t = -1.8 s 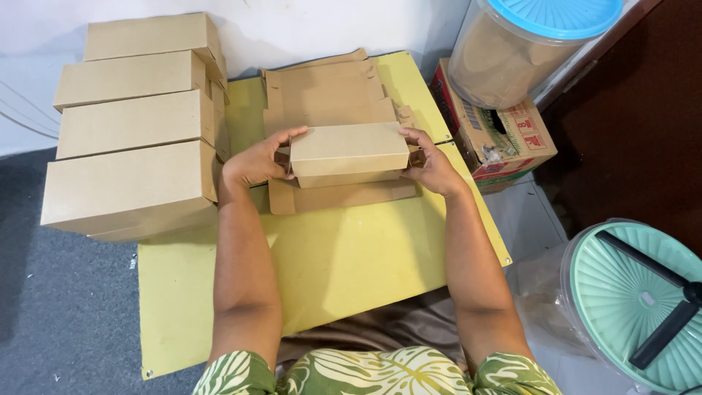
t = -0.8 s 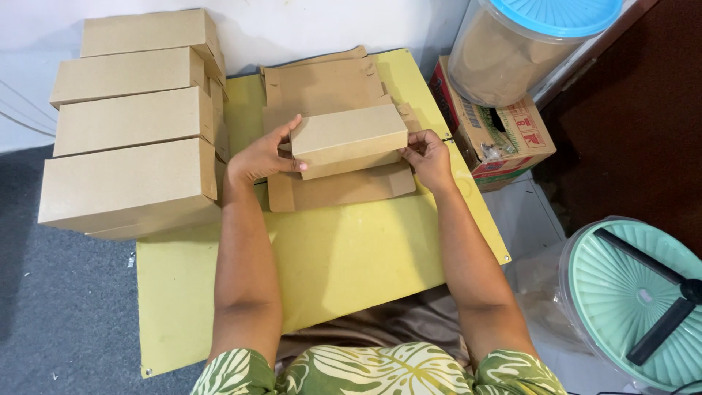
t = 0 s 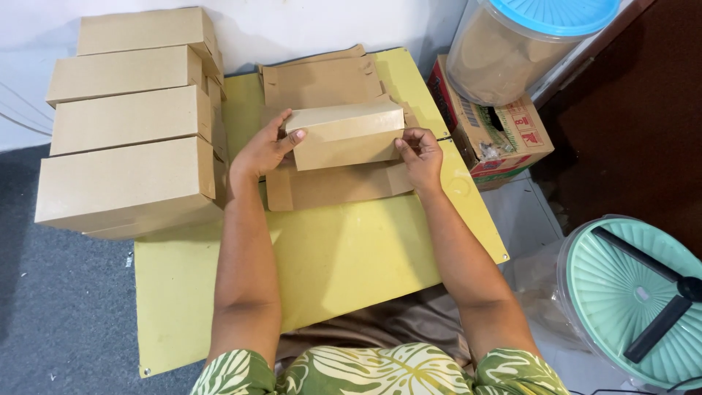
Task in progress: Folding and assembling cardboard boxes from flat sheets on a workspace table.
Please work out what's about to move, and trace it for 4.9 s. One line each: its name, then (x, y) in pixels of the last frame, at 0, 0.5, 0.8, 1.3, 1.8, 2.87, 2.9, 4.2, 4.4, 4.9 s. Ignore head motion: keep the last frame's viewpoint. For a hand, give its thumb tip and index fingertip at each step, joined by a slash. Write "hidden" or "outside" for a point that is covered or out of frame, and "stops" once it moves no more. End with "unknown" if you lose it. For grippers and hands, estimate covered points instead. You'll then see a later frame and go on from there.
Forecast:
assembled brown cardboard box: (346, 135) (347, 136) (347, 137) (339, 137) (346, 133) (365, 145) (365, 146) (364, 146) (363, 147) (326, 200)
left hand: (299, 131)/(284, 109) (304, 139)/(293, 112) (309, 159)/(300, 116) (308, 152)/(281, 107) (301, 152)/(279, 117) (334, 141)/(319, 118) (334, 140)/(320, 119) (320, 130)/(317, 132) (313, 133)/(306, 123) (293, 237)/(259, 205)
right hand: (396, 139)/(403, 133) (397, 140)/(403, 137) (398, 148)/(414, 116) (387, 147)/(392, 130) (410, 145)/(430, 117) (419, 138)/(415, 119) (419, 138)/(413, 120) (400, 149)/(414, 119) (397, 149)/(419, 117) (371, 163)/(374, 148)

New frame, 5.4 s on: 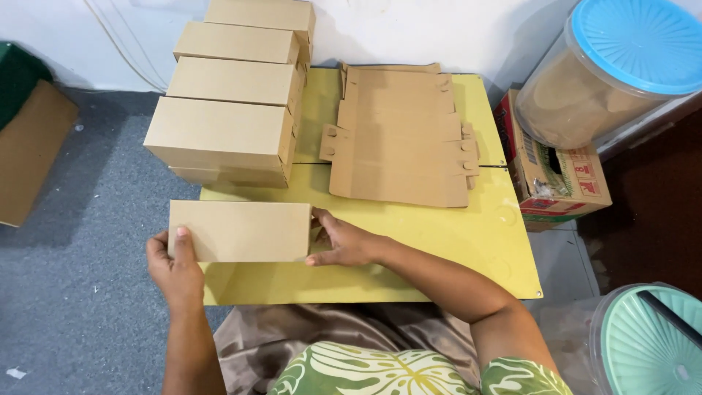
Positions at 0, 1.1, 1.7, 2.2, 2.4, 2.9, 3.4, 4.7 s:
assembled brown cardboard box: (240, 232) (222, 200) stops
left hand: (180, 231)/(173, 235) (335, 240)/(299, 217) (379, 209)/(377, 176) (368, 193)/(365, 179) (350, 189)/(353, 171) (352, 176)/(342, 145) (407, 223)/(389, 183) (359, 172)/(349, 146)
right hand: (306, 262)/(307, 208) (332, 214)/(330, 192) (416, 214)/(423, 170) (432, 196)/(440, 178) (440, 183)/(450, 174) (440, 173)/(465, 148) (395, 188)/(399, 165) (412, 191)/(435, 148)

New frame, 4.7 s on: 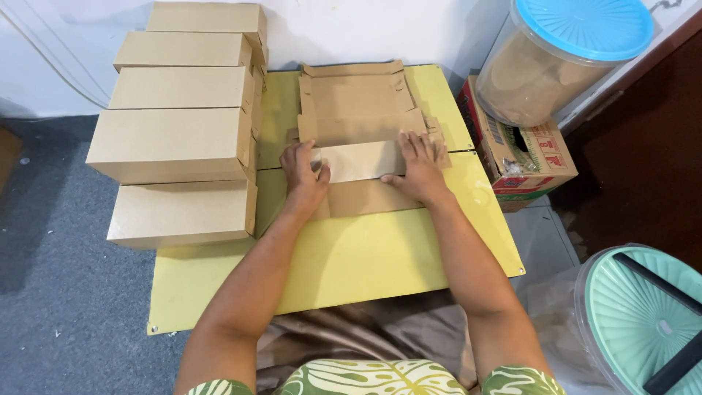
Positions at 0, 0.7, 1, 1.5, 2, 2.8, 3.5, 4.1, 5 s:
die-cut flat cardboard sheet: (361, 128) (366, 125) (367, 125) (365, 121) (364, 122) (367, 120) (370, 120) (380, 116) (356, 144)
left hand: (328, 168)/(314, 142) (333, 172)/(294, 134) (327, 162)/(310, 140) (319, 159)/(303, 147) (321, 174)/(288, 137) (316, 155)/(301, 151) (326, 156)/(314, 159) (325, 162)/(286, 136) (320, 180)/(323, 158)
right hand: (383, 181)/(401, 135) (428, 140)/(439, 140) (433, 139)/(469, 123) (417, 159)/(455, 113) (426, 146)/(467, 114) (419, 145)/(442, 145) (451, 126)/(427, 142) (446, 136)/(443, 129) (413, 150)/(431, 129)

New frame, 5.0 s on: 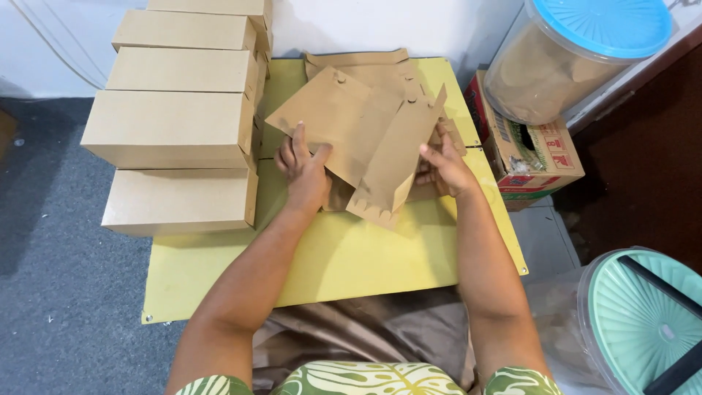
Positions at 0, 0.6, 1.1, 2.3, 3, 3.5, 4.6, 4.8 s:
die-cut flat cardboard sheet: (362, 137) (374, 125) (366, 124) (368, 128) (368, 125) (368, 121) (365, 130) (365, 129)
left hand: (324, 172)/(327, 150) (334, 161)/(331, 155) (321, 151)/(313, 151) (324, 158)/(318, 156) (323, 157)/(317, 156) (327, 160)/(321, 155) (362, 173)/(361, 168) (359, 185)/(355, 184)
right hand: (420, 145)/(439, 125) (454, 138)/(468, 124) (462, 180)/(439, 161) (418, 170)/(412, 154) (405, 215)/(400, 168) (402, 164)/(427, 131) (379, 179)/(388, 163) (378, 180)/(387, 163)

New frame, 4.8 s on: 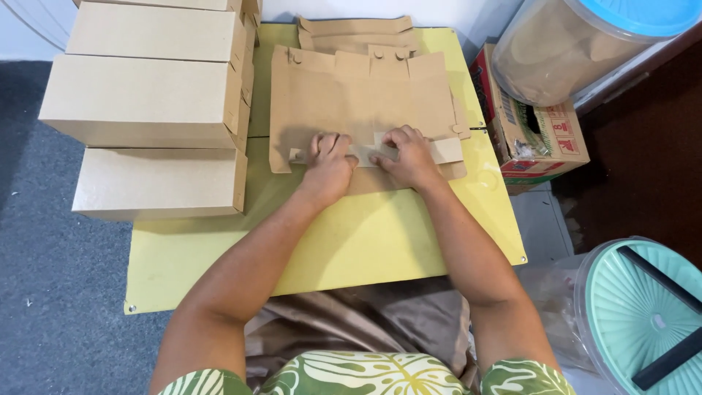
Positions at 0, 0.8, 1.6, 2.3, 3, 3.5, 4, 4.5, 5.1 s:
die-cut flat cardboard sheet: (363, 106) (367, 107) (366, 107) (377, 81) (383, 87) (401, 78) (382, 82) (382, 89) (385, 88)
left hand: (355, 167)/(351, 167) (330, 147)/(324, 131) (354, 175)/(333, 150) (330, 132)/(318, 131) (349, 143)/(318, 121) (369, 172)/(337, 119) (352, 153)/(352, 141) (366, 158)/(353, 147) (321, 130)/(313, 114)
right hand: (376, 162)/(385, 144) (369, 160)/(383, 143) (372, 162)/(382, 153) (421, 128)/(420, 134) (434, 127)/(431, 129) (449, 111)/(450, 111) (378, 157)/(383, 131) (367, 156)/(370, 152) (420, 136)/(417, 138)

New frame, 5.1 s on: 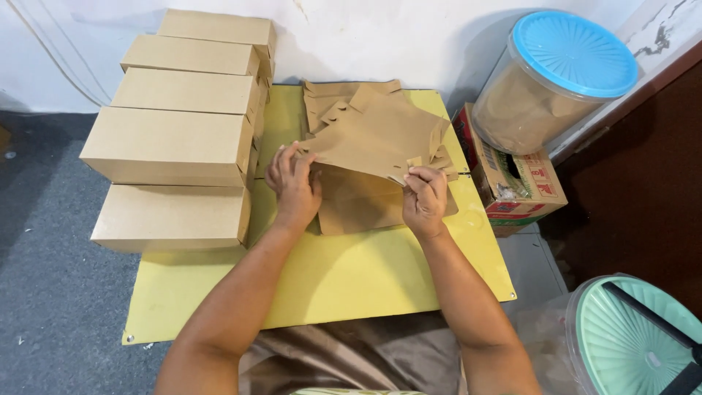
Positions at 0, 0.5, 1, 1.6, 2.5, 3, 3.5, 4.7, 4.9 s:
die-cut flat cardboard sheet: (375, 137) (362, 131) (364, 135) (358, 135) (355, 133) (357, 134) (356, 138) (359, 143) (360, 143)
left hand: (319, 172)/(313, 158) (330, 178)/(329, 178) (343, 184)/(331, 175) (351, 193)/(352, 180) (351, 193)/(352, 189) (360, 199)/(355, 197) (348, 185)/(346, 189) (345, 196)/(341, 190) (351, 199)/(351, 182)
right hand: (406, 177)/(403, 179) (428, 161)/(435, 152) (420, 177)/(455, 151) (424, 181)/(437, 155) (424, 177)/(436, 154) (375, 196)/(366, 194) (372, 196)/(371, 194) (411, 204)/(406, 204) (408, 210)/(405, 208)

